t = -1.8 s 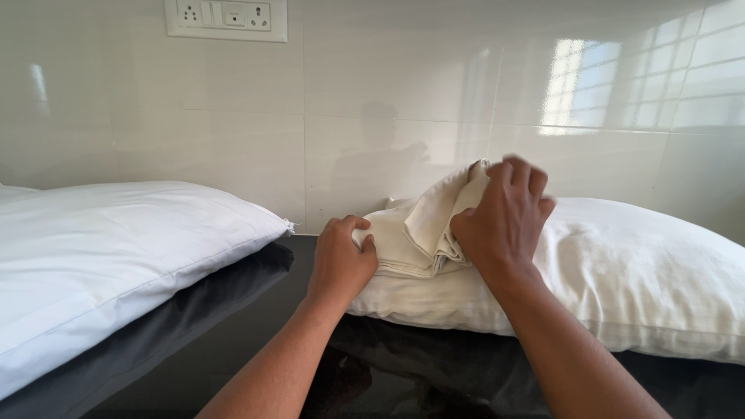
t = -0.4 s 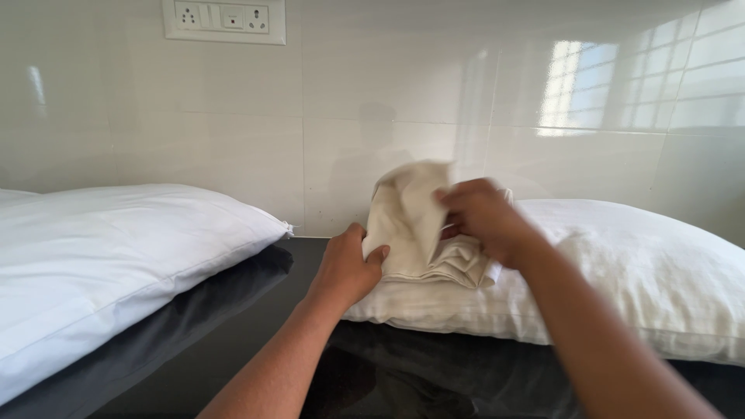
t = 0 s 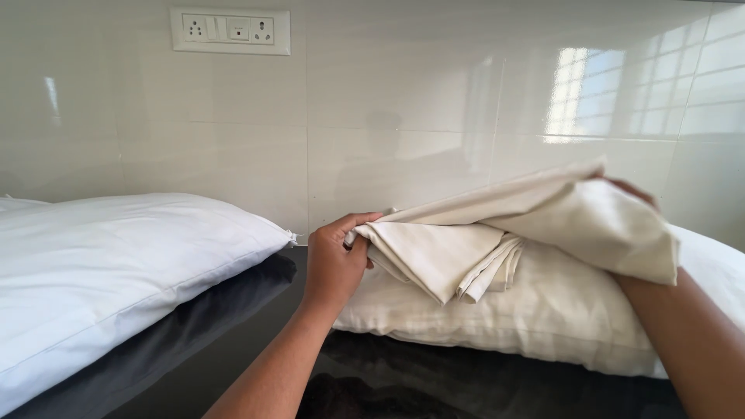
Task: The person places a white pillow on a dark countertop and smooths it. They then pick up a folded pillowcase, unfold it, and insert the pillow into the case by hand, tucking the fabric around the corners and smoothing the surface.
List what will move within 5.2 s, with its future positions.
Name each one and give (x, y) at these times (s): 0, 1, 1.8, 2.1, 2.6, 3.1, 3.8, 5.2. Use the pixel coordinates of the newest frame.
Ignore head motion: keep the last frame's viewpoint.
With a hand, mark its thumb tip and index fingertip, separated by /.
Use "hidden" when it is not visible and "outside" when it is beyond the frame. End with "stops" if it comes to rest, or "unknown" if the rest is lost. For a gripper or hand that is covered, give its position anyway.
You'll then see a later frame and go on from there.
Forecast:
cream striped pillowcase: (495, 230) (512, 267) (421, 259) (451, 258) (451, 266) (441, 253) (441, 242) (439, 247)
left hand: (366, 233)/(381, 214) (378, 278)/(358, 274) (247, 221)/(236, 255) (254, 210)/(245, 241) (257, 232)/(240, 230) (456, 340)/(446, 285) (429, 285)/(429, 284) (389, 260)/(366, 220)
right hand: (540, 158)/(518, 164) (603, 216)/(570, 230) (568, 205)/(559, 211) (689, 231)/(672, 226) (661, 202)/(665, 202) (465, 334)/(432, 241) (470, 300)/(473, 288) (560, 198)/(581, 212)

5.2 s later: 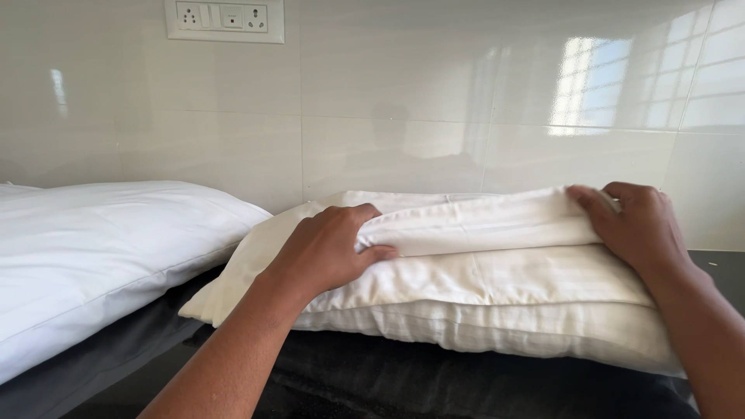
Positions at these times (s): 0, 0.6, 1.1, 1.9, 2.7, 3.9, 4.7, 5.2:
cream striped pillowcase: (448, 247) (456, 255) (449, 258) (469, 256) (447, 244) (439, 239) (473, 245) (472, 243)
left hand: (397, 259)/(375, 218) (322, 257)/(341, 229) (302, 255)/(312, 209) (295, 200)/(304, 191) (370, 228)/(366, 217) (287, 240)/(265, 241) (364, 255)/(335, 263) (334, 200)/(322, 184)
right hand: (573, 198)/(594, 213) (588, 234)/(587, 215) (585, 240)/(584, 233) (633, 217)/(650, 213) (499, 234)/(501, 214) (535, 224)/(542, 207) (494, 233)/(490, 204) (491, 234)/(490, 195)

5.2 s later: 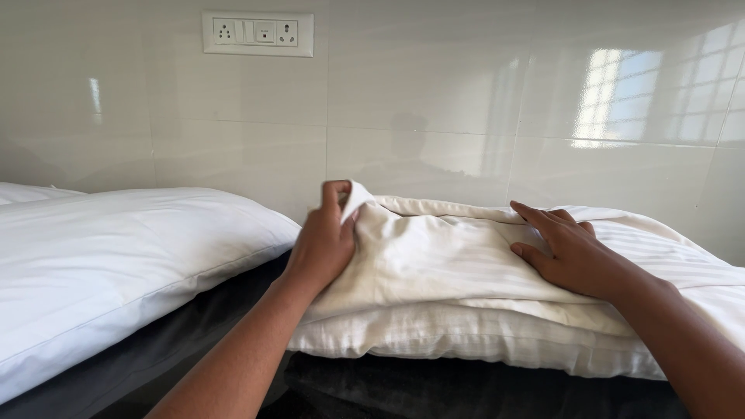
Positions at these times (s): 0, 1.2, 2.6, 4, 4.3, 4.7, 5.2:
cream striped pillowcase: (495, 256) (525, 269) (513, 267) (510, 256) stops
left hand: (355, 210)/(343, 192) (437, 213)/(394, 201) (431, 224)/(434, 217) (377, 221)/(371, 223) (363, 263)/(368, 254) (366, 237)/(358, 241) (342, 276)/(324, 276)
right hand: (515, 247)/(514, 207) (455, 262)/(419, 199) (465, 191)/(454, 200) (554, 162)/(545, 201) (555, 175)/(535, 198) (553, 166)/(530, 195) (624, 169)/(586, 189)

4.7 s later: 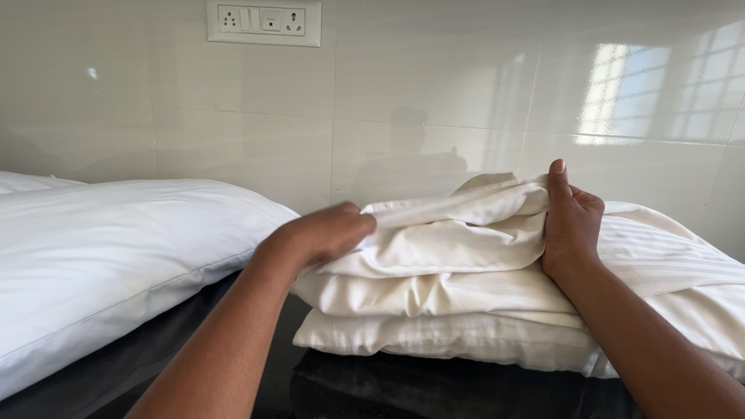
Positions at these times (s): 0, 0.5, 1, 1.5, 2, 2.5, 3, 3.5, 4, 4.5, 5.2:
cream striped pillowcase: (512, 256) (517, 253) (524, 246) (530, 262) (441, 245) (264, 43) (300, 239) (329, 242) (334, 264) (324, 239) (313, 245)
off-white striped pillow: (518, 341) (518, 341) (518, 341) (518, 341) (518, 341) (518, 341) (518, 341) (518, 341) (518, 341) (518, 341) (564, 304)
left hand: (368, 233)/(359, 236) (343, 272)/(325, 272) (339, 233)/(342, 253) (393, 278)/(400, 268) (294, 205)/(291, 207) outside (278, 315)/(266, 304) (294, 310)/(286, 297) (326, 327)/(340, 298) (341, 297)/(336, 284) (358, 290)/(338, 283)
right hand: (560, 161)/(536, 191) (633, 165)/(593, 186) (536, 200)/(549, 205) (556, 223)/(568, 233) (482, 197)/(484, 195) (438, 46)/(433, 32) (463, 228)/(456, 231) (497, 229)/(498, 235) (512, 224)/(524, 227) (390, 293)/(407, 273) (412, 280)/(426, 261)

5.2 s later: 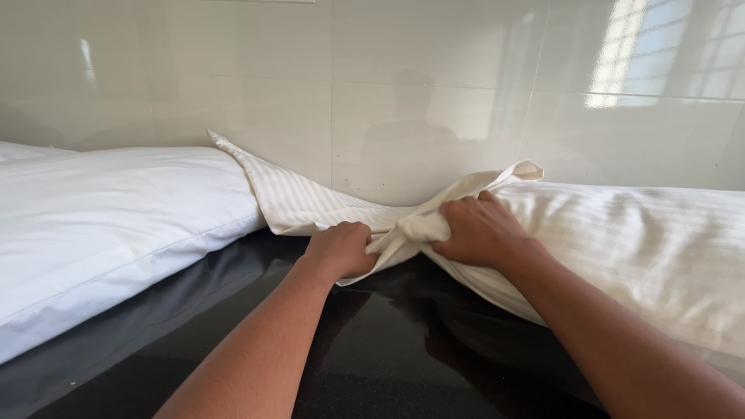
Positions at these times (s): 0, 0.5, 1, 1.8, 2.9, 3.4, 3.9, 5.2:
cream striped pillowcase: (338, 215) (322, 211) (319, 219) (311, 216) (340, 232) (335, 243) (335, 237) (305, 236)
off-white striped pillow: (605, 262) (641, 247) (621, 262) (599, 276) (613, 287) (605, 301) (604, 299) (613, 275)
left hand: (383, 258)/(362, 253) (322, 247)/(314, 247) (379, 244)/(372, 242) (401, 223)/(401, 220) (456, 237)/(446, 249) (448, 275)/(443, 262) (442, 244)/(441, 243) (439, 203)/(430, 203)
right hand: (438, 248)/(450, 229) (489, 197)/(514, 185) (447, 213)/(479, 201) (395, 268)/(409, 248) (494, 208)/(509, 225) (489, 202)/(506, 214) (509, 205)/(536, 217) (493, 197)/(500, 162)

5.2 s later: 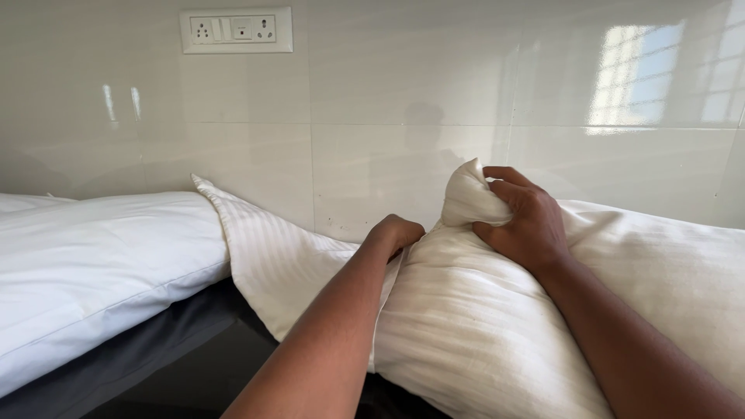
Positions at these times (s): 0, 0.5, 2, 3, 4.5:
cream striped pillowcase: (297, 270) (296, 264) (352, 263) (343, 248) (345, 250)
off-white striped pillow: (576, 314) (572, 312) (575, 313) (593, 295) (582, 295)
left hand: (428, 234)/(420, 234) (444, 188)/(446, 190) (373, 354)/(362, 324) (388, 302)/(353, 268) (413, 293)/(393, 267)
right hand: (477, 228)/(483, 194) (465, 235)/(463, 185) (480, 221)/(494, 231) (439, 263)/(444, 259) (426, 294)/(429, 275)

